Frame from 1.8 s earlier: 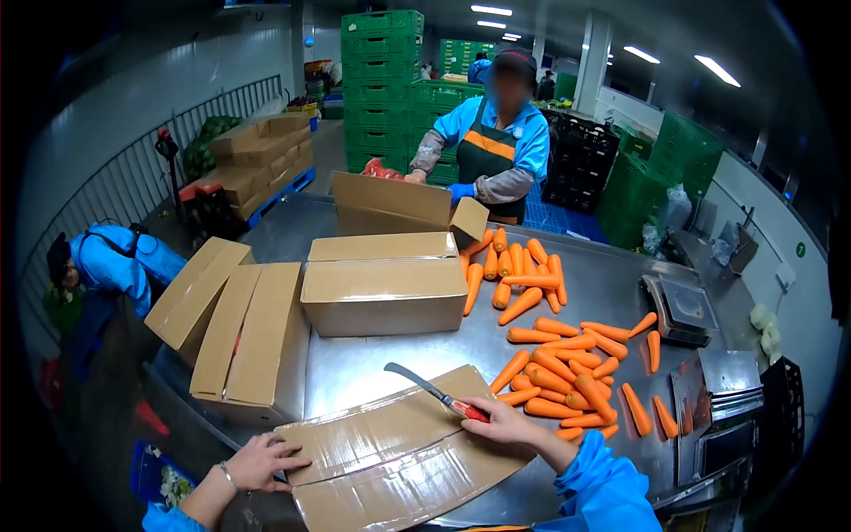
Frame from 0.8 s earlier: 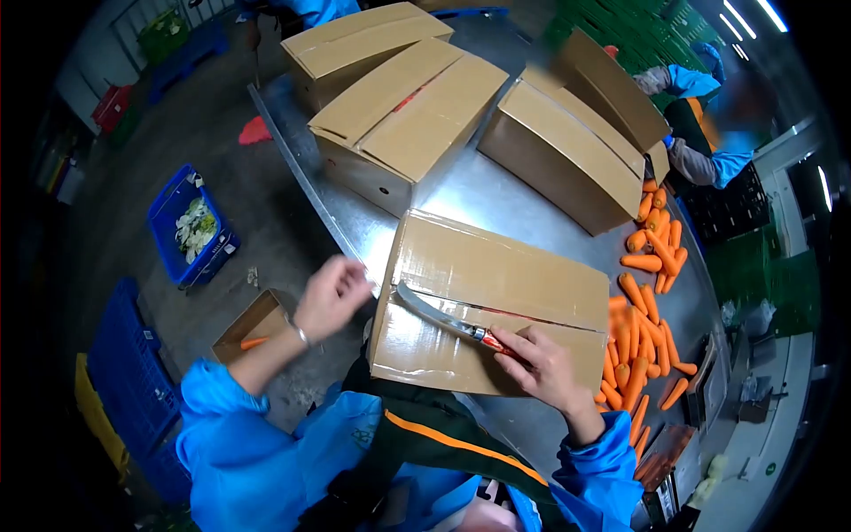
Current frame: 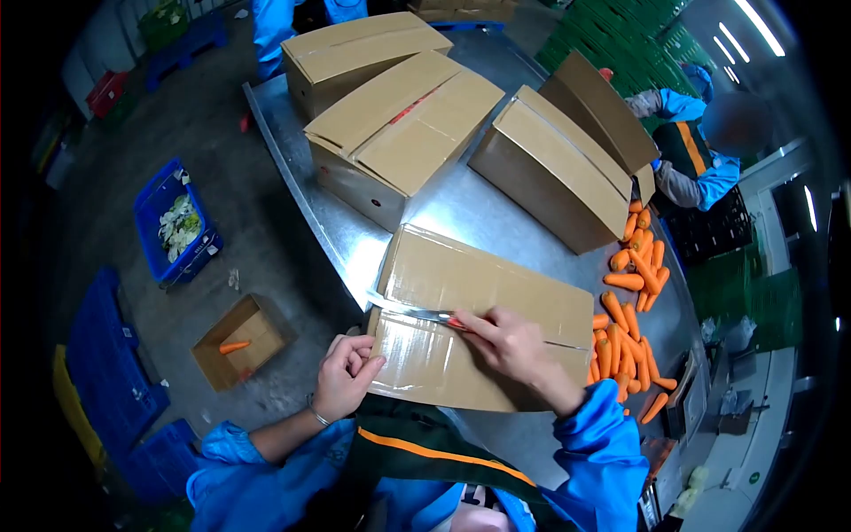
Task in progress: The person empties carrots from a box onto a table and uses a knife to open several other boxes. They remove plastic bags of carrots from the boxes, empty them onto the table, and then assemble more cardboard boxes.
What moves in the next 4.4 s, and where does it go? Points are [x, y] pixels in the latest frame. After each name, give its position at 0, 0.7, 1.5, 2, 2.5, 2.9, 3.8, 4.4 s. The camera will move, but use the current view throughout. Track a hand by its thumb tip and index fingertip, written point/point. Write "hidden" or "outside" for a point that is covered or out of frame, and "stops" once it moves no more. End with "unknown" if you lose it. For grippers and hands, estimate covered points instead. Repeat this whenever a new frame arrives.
brown cardboard box: [479, 323] [515, 337] [515, 339] [522, 339] [528, 344] [523, 341] [515, 342] [508, 339]
curved knife with red handle: [428, 315] [520, 320] [603, 321] [574, 322] [652, 217] [649, 269] [520, 337] [550, 349]
left hand: [380, 361]/[372, 345] [396, 309]/[431, 270] [404, 310]/[447, 294] [416, 318]/[461, 303] [429, 317]/[467, 305] [421, 318]/[463, 306] [424, 295]/[453, 279] [440, 261]/[462, 255]
right hand: [477, 336]/[466, 318] [638, 348]/[637, 336] [606, 335]/[599, 325] [580, 360]/[579, 342] [649, 249]/[649, 248] [636, 298]/[637, 297] [551, 355]/[552, 344] [586, 368]/[587, 356]

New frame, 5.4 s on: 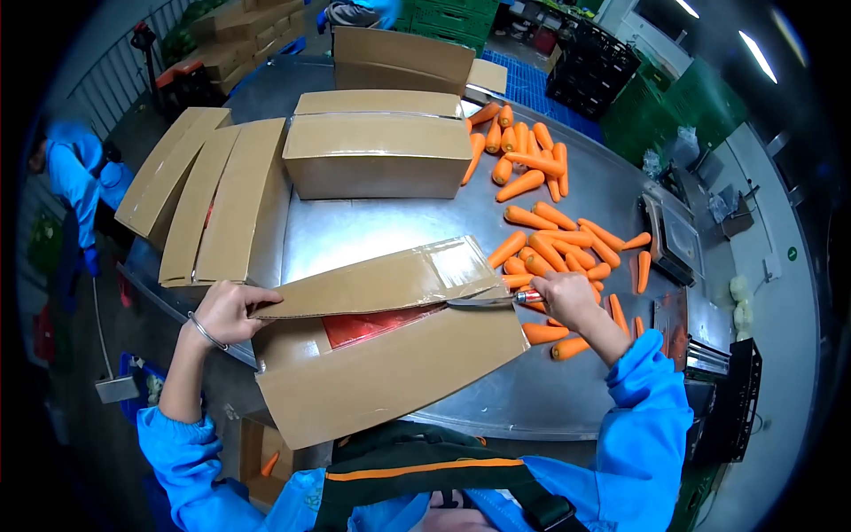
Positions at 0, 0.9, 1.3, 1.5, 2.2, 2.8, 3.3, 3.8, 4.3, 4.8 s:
brown cardboard box: [388, 339] [376, 341] [370, 322] [372, 315] [390, 316] [388, 302] [382, 320] [387, 336] [379, 355] [393, 364]
curved knife with red handle: [500, 301] [497, 309] [549, 259] [563, 241] [546, 264] [552, 272] [609, 317] [571, 278] [443, 358] [517, 386]
left hand: [262, 324]/[274, 299] [349, 331]/[361, 308] [331, 242]/[342, 231] [334, 221]/[315, 214] [343, 208]/[311, 218] [363, 259]/[371, 244] [429, 411]/[432, 370] [336, 440]/[296, 436] [335, 491]/[328, 481] [373, 482]/[350, 460]
right hand: [543, 293]/[543, 293] [528, 302]/[537, 301] [574, 271]/[573, 269] [546, 275]/[546, 271] [526, 299]/[529, 304] [527, 299]/[528, 306] [562, 332]/[562, 340] [553, 303]/[559, 307] [472, 355]/[508, 323] [516, 414]/[527, 391]

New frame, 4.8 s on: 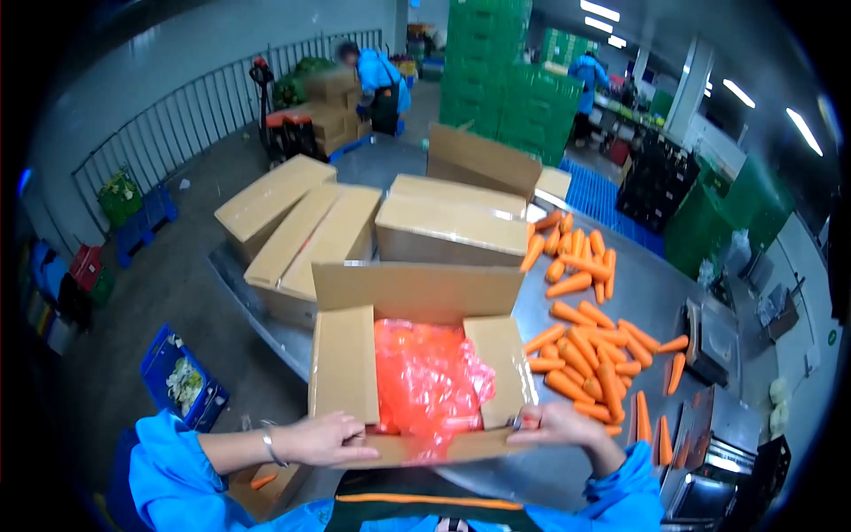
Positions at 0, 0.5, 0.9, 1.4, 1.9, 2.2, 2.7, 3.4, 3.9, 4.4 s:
brown cardboard box: [423, 372] [427, 381] [417, 384] [395, 389] [429, 375] [426, 377] [414, 378] [415, 378] [406, 380] [421, 379]
curved knife with red handle: [519, 423] [503, 452] [491, 439] [497, 439] [507, 440] [512, 436] [556, 436] [539, 490] stops
left hand: [371, 458]/[359, 441] [389, 479]/[395, 450] [346, 442]/[357, 421] [289, 419]/[275, 386] [383, 478]/[385, 434] [387, 482]/[383, 436] [347, 419]/[335, 382] [278, 375]/[258, 342] [280, 397]/[279, 389] [307, 399]/[302, 394]
right hand: [511, 444]/[527, 432] [491, 458]/[497, 443] [488, 451]/[499, 439] [497, 447]/[502, 438] [498, 441]/[503, 433] [498, 443]/[505, 435] [528, 446]/[530, 445] [576, 444]/[576, 443] [472, 405]/[478, 397] [552, 386]/[560, 360]

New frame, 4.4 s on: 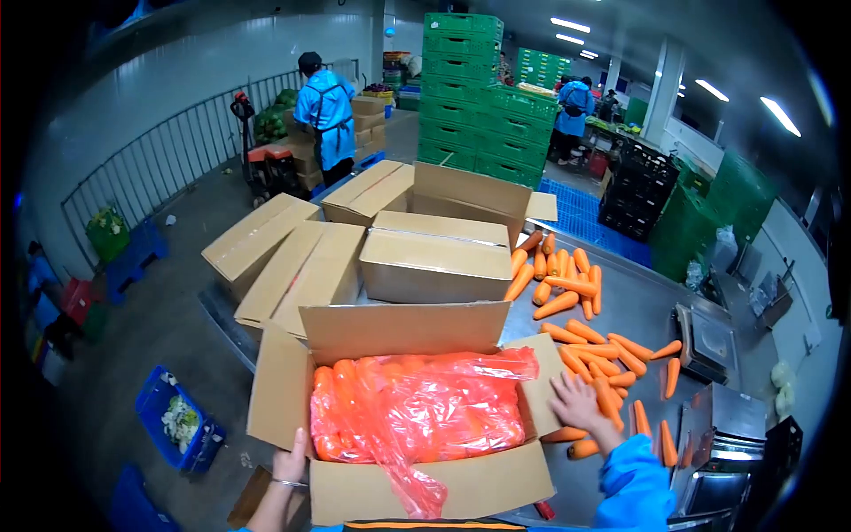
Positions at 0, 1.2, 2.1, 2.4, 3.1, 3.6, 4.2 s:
brown cardboard box: [415, 410] [417, 414] [481, 338] [487, 349] [520, 359] [548, 358] [524, 304]
left hand: [304, 435]/[299, 430] [313, 420]/[334, 426] [486, 279]/[489, 274] [404, 340]/[416, 351] [501, 303]/[502, 316] [545, 284]/[552, 284] [526, 317]/[484, 280]
right hand: [545, 406]/[551, 380] [533, 426]/[531, 398] [520, 447]/[508, 430] [527, 442]/[516, 426] [580, 432]/[562, 418] [600, 431]/[585, 424] [599, 362]/[604, 336]

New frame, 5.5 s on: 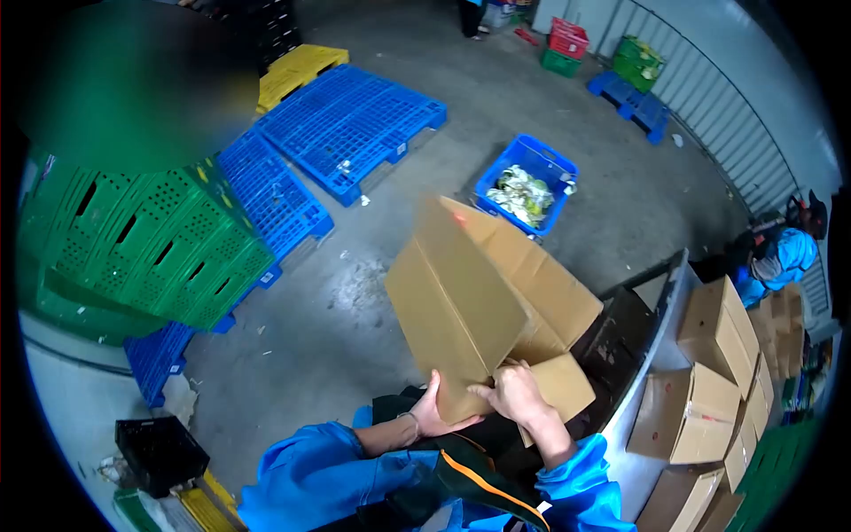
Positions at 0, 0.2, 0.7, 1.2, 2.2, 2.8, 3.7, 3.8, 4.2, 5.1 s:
brown cardboard box: [489, 309] [440, 229] [411, 187] stops
left hand: [435, 369]/[476, 379] [460, 322]/[481, 326] [496, 464]/[502, 456] outside outside outside unknown
right hand: [476, 389]/[489, 375] [472, 308]/[481, 287] [496, 494]/[499, 490] outside outside outside unknown

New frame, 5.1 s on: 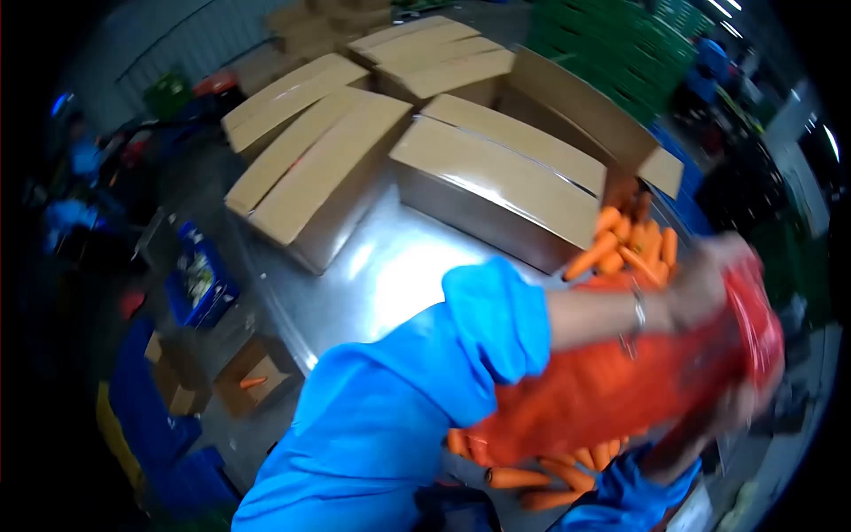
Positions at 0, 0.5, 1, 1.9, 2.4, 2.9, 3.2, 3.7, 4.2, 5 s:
curved knife with red handle: [471, 494] [471, 494] [471, 494] [471, 494] [471, 494] [471, 494] [470, 491] [490, 517] [341, 299] [273, 230]
red plastic carrot bag: [618, 372] [567, 364] [560, 344] hidden hidden hidden [300, 72] [205, 345] [173, 368] [140, 272]
left hand: [739, 272]/[748, 267] [546, 292]/[580, 262] [548, 230]/[546, 226] unknown
right hand: [739, 355]/[751, 332] [653, 322]/[684, 317] [658, 304]/[661, 295] unknown

